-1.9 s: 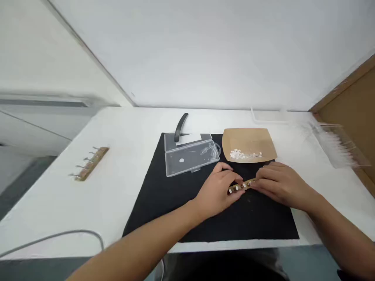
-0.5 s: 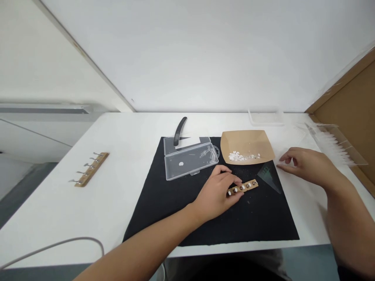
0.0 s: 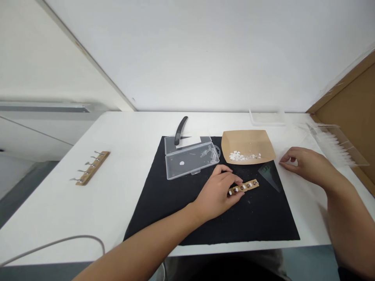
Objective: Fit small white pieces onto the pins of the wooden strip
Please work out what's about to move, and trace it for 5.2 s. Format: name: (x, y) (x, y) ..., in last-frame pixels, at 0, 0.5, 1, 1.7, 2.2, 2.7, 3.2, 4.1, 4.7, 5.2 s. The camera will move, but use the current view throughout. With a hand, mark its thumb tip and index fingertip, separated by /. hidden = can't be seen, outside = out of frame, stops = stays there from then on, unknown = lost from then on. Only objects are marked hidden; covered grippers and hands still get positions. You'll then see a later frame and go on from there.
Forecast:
left hand: (243, 193)/(243, 187) (242, 193)/(243, 187) (242, 193)/(243, 186) (242, 194)/(243, 187) (242, 194)/(243, 187) (248, 193)/(248, 183) (250, 196)/(252, 189) (244, 192)/(247, 191) stops
right hand: (283, 163)/(283, 164) (285, 166)/(285, 165) (287, 169)/(286, 168) (287, 168)/(287, 166) (288, 166)/(278, 161) (273, 174)/(278, 167) (254, 191)/(263, 184) (252, 190)/(258, 187) (253, 191)/(249, 188) (255, 192)/(248, 189)

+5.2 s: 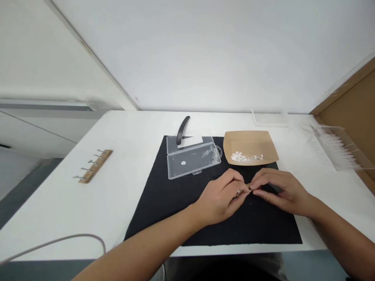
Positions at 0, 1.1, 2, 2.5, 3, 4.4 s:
right hand: (257, 194)/(250, 190) (256, 188)/(254, 189) (267, 181)/(266, 184) (266, 181)/(266, 185) (266, 181)/(265, 184) (266, 183)/(262, 185)

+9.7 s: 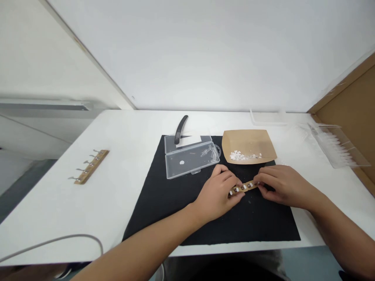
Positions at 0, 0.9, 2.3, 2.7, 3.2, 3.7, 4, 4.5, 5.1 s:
small white nail-shaped piece: (231, 193) (231, 193) (231, 186) (231, 183) (232, 181) (236, 183) (231, 187) (236, 189) (237, 187)
left hand: (243, 193)/(242, 188) (242, 195)/(240, 187) (234, 189)/(234, 186) (232, 186)/(231, 187) (232, 182)/(234, 183) (236, 184)/(238, 182) (235, 184)/(235, 183) (243, 191)/(237, 189) (238, 190)/(237, 186)
right hand: (261, 183)/(256, 184) (258, 184)/(256, 184) (260, 181)/(257, 182) (260, 181)/(258, 182) (260, 182)/(258, 182) (260, 197)/(255, 182) (242, 202)/(238, 180) (238, 200)/(237, 192) (240, 190)/(239, 188)

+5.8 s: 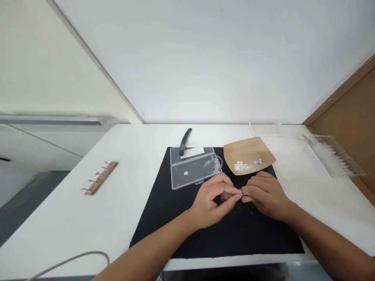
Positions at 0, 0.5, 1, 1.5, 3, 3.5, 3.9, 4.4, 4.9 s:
left hand: (238, 197)/(242, 195) (238, 196)/(239, 196) (237, 192)/(238, 194) (236, 188)/(235, 188) (233, 196)/(232, 198) (241, 200)/(233, 199) (240, 198)/(237, 197) (235, 200)/(236, 206) (237, 199)/(243, 198)
right hand: (243, 197)/(243, 196) (241, 196)/(242, 196) (241, 194)/(241, 195) (242, 188)/(242, 190) (238, 193)/(237, 196) (238, 195)/(237, 202) (241, 194)/(239, 196) (242, 197)/(242, 199) (242, 198)/(243, 198)

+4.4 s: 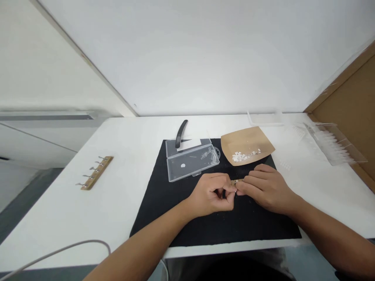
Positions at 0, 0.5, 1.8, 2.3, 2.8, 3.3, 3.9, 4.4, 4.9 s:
left hand: (233, 190)/(234, 196) (235, 189)/(240, 189) (235, 190)/(239, 187) (237, 188)/(238, 186) (234, 184)/(240, 183) (233, 184)/(231, 189) (232, 184)/(230, 190) (230, 188)/(224, 194) (231, 191)/(224, 195)
right hand: (240, 187)/(239, 189) (240, 189)/(240, 188) (241, 188)/(245, 203) (240, 194)/(242, 194) (241, 184)/(242, 189) (236, 188)/(240, 192) (236, 189)/(242, 195) (235, 191)/(240, 197) (236, 191)/(240, 199)

